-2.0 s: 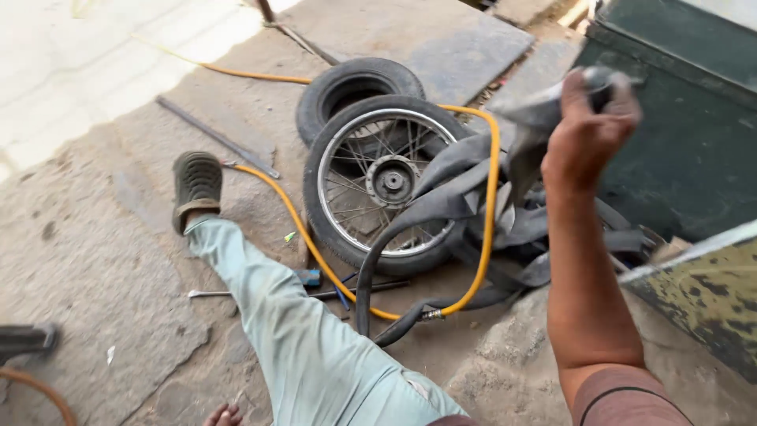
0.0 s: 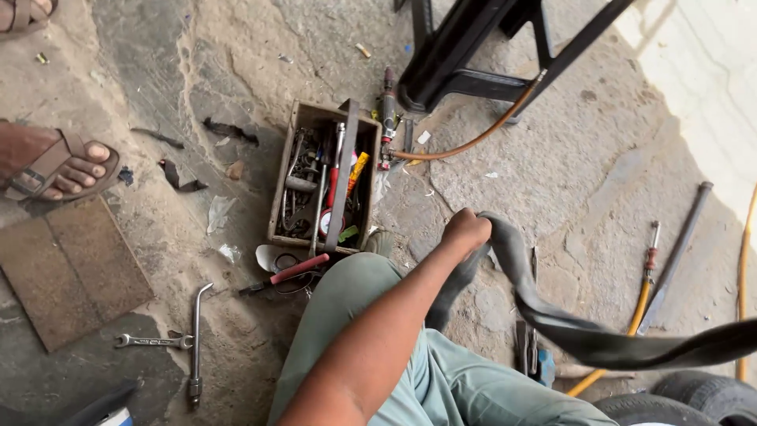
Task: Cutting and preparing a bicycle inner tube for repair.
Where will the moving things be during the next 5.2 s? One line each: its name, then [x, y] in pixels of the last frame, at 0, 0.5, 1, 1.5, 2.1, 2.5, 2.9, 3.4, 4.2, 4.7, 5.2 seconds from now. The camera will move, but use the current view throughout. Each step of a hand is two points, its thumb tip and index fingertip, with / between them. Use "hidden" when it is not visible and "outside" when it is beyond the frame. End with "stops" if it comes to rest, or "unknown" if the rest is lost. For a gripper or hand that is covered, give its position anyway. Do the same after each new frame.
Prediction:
grey rubber inner tube strip: [538, 314] [509, 207] [519, 200] [562, 212] [515, 215] [537, 229] [494, 226] [505, 228] [580, 240] [530, 239] [497, 228]
large metal scissors: [296, 272] [296, 272] [319, 294] [283, 201] [742, 333] [531, 310] [474, 279] [475, 281] [612, 310] [539, 294] [583, 320]
left hand: [481, 230]/[479, 226] [521, 229]/[515, 217] [509, 224]/[497, 214] [571, 257]/[561, 243] [496, 225]/[506, 216] [509, 234]/[518, 245] [473, 245]/[475, 240] [474, 240]/[480, 241] [572, 241]/[578, 229] [511, 266]/[516, 256] [471, 260]/[466, 229]

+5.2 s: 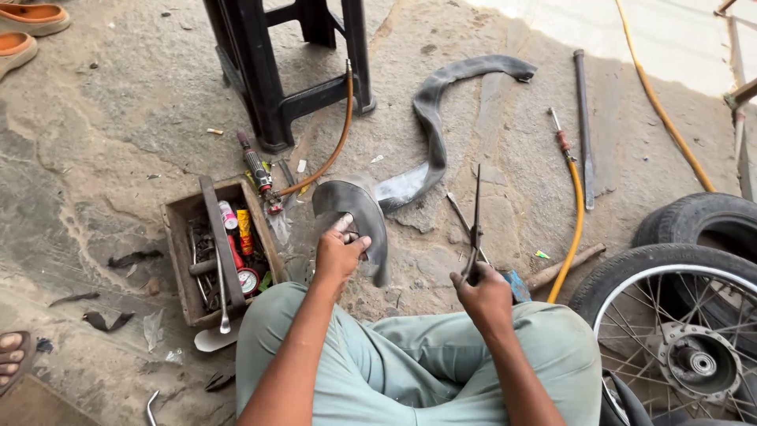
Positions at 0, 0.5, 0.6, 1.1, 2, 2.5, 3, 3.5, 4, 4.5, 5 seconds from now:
grey rubber inner tube strip: [376, 199] [367, 187] [368, 190] [379, 193] [373, 193] [372, 192] [379, 191] [383, 195] [384, 196] [388, 201] [390, 204]
large metal scissors: [475, 237] [395, 306] [399, 294] [405, 285] [402, 284] [401, 283] [398, 282] [399, 282] [397, 286] stops
left hand: [368, 240]/[354, 215] [361, 218]/[346, 189] [373, 226]/[361, 199] [391, 240]/[378, 212] [389, 242]/[378, 213] [380, 233]/[375, 214] [379, 233]/[372, 212] [378, 230]/[373, 208] [372, 228]/[370, 212] [370, 226]/[370, 213] [368, 222]/[369, 214]
right hand: [447, 278]/[461, 276] [404, 352]/[405, 361] [402, 342]/[408, 348] [400, 324]/[401, 322] [400, 330]/[411, 330] [401, 329]/[413, 332] [395, 329]/[409, 335] stops

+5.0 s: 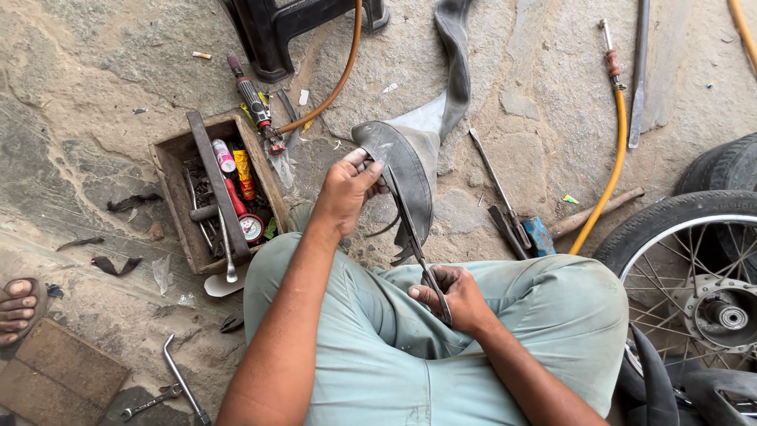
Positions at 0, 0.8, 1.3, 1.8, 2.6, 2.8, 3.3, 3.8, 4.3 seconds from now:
grey rubber inner tube strip: [410, 144] [409, 143] [409, 145] [401, 148] [401, 152] [399, 152] [404, 153] [399, 151] [397, 153]
left hand: [383, 168]/[385, 156] [386, 169]/[382, 147] [383, 170]/[381, 160] [375, 160]/[375, 154] [379, 164]/[381, 154] [369, 160]/[373, 155] [383, 164]/[386, 154] [373, 160]/[374, 155] [360, 154]/[361, 154]
right hand: [410, 293]/[429, 299] [413, 294]/[430, 300] [412, 294]/[430, 301] [412, 297]/[432, 303] [415, 301]/[431, 303] [412, 301]/[431, 304] [417, 301]/[433, 304] [425, 295]/[435, 304] [415, 299]/[433, 307]

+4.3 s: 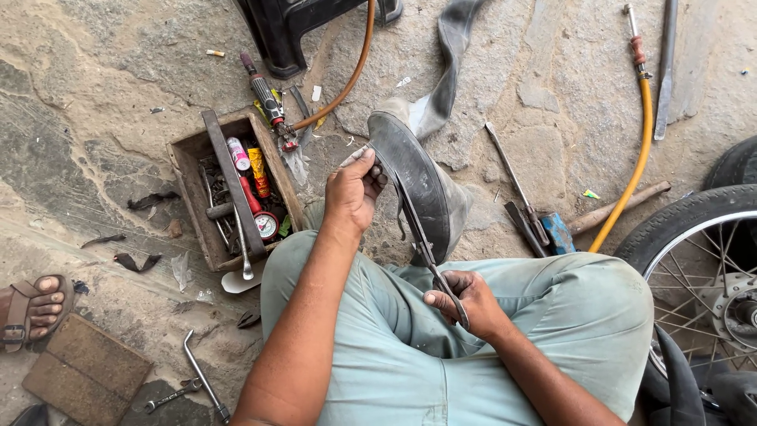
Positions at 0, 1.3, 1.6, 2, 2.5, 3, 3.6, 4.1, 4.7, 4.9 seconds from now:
grey rubber inner tube strip: [408, 151] [410, 146] [419, 153] [431, 150] [427, 146] [436, 146] [501, 68] [490, 81] [465, 113] [457, 115]
large metal scissors: [427, 252] [424, 249] [426, 248] [439, 239] [438, 245] [444, 235] [480, 193] [472, 192] [460, 215] [458, 217]
left hand: [371, 152]/[372, 153] [391, 162]/[387, 136] [406, 183]/[403, 155] [425, 197]/[400, 145] [410, 170]/[398, 139] [410, 170]/[410, 147] [456, 87]/[464, 23] [461, 69]/[465, 68] [452, 136]/[459, 126] [442, 130]/[450, 123]
right hand: [425, 299]/[443, 307] [425, 286]/[436, 302] [422, 288]/[435, 297] [430, 282]/[441, 287] [429, 285]/[442, 296] [431, 276]/[446, 287] [453, 241]/[472, 254] [457, 227]/[473, 236] [448, 260]/[468, 262] [448, 266]/[469, 265]

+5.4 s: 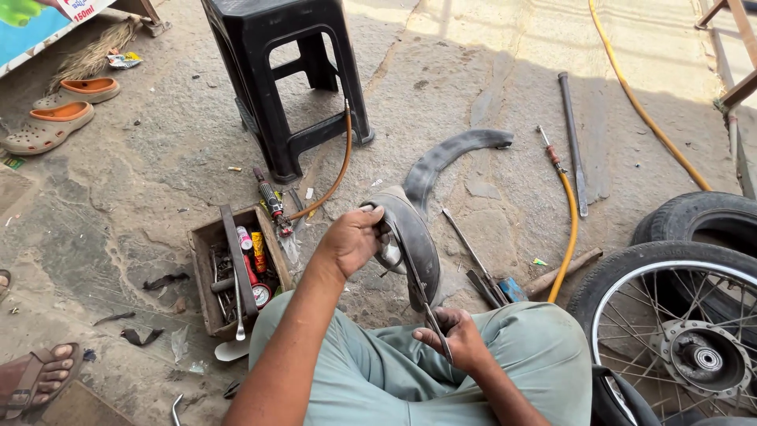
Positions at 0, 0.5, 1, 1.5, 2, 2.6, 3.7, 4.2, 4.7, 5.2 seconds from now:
grey rubber inner tube strip: [405, 213] [387, 210] [397, 201] [398, 226] [430, 272] [551, 242] [410, 264] [417, 284] [400, 260] [409, 268]
large metal scissors: [422, 293] [416, 300] [411, 301] [455, 270] [458, 262] [675, 99] [433, 253] [443, 247] [430, 251] [451, 240]
left hand: [382, 213]/[387, 213] [365, 200]/[358, 191] [375, 191]/[370, 183] [387, 258]/[389, 247] [387, 299]/[382, 242] [482, 305]/[475, 271] [354, 187]/[379, 193] [399, 256]/[403, 258] [363, 227]/[378, 231] [407, 283]/[419, 284]
right hand: [415, 336]/[437, 339] [412, 338]/[430, 344] [412, 347]/[430, 343] [449, 312]/[429, 303] [457, 331]/[440, 296] [661, 131]/[636, 147] [404, 296]/[415, 284] [425, 286]/[431, 277] [409, 297]/[408, 276] [426, 280]/[434, 275]

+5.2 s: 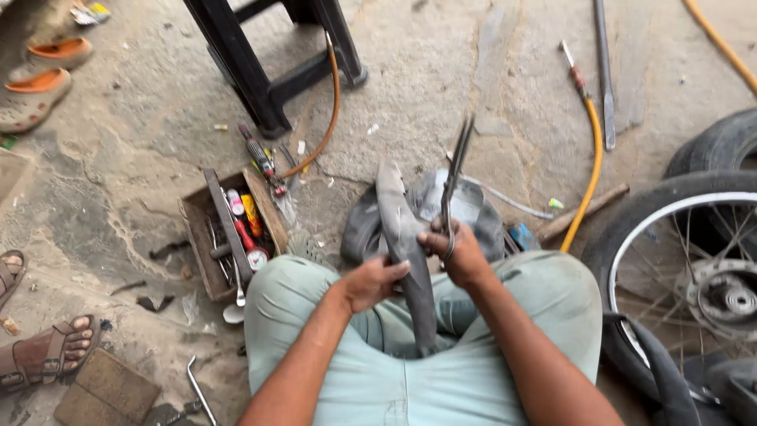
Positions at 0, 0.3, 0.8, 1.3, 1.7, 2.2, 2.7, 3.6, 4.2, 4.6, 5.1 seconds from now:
grey rubber inner tube strip: [402, 225] [388, 225] [369, 234] [347, 230] [354, 224] [355, 228] [350, 228] [364, 234] [361, 228] [362, 230] [371, 232]
large metal scissors: [448, 192] [411, 217] [409, 253] [387, 261] [389, 254] [391, 257] stops
left hand: [398, 243]/[415, 240] [370, 219]/[372, 207] [320, 213]/[319, 197] [288, 204]/[287, 190] [325, 213]/[322, 195] [325, 210]/[322, 194] [325, 210]/[320, 193] [349, 217]/[344, 199] [344, 212]/[337, 195] [343, 219]/[338, 199] [351, 222]/[345, 202]
right hand: [420, 238]/[430, 232] [400, 265]/[408, 252] [409, 291]/[425, 288] [395, 311]/[423, 292] [395, 308]/[421, 287] [394, 311]/[425, 289] [396, 305]/[427, 295] [391, 302]/[421, 287] [395, 301]/[428, 286] [391, 300]/[416, 275] [388, 304]/[417, 279]

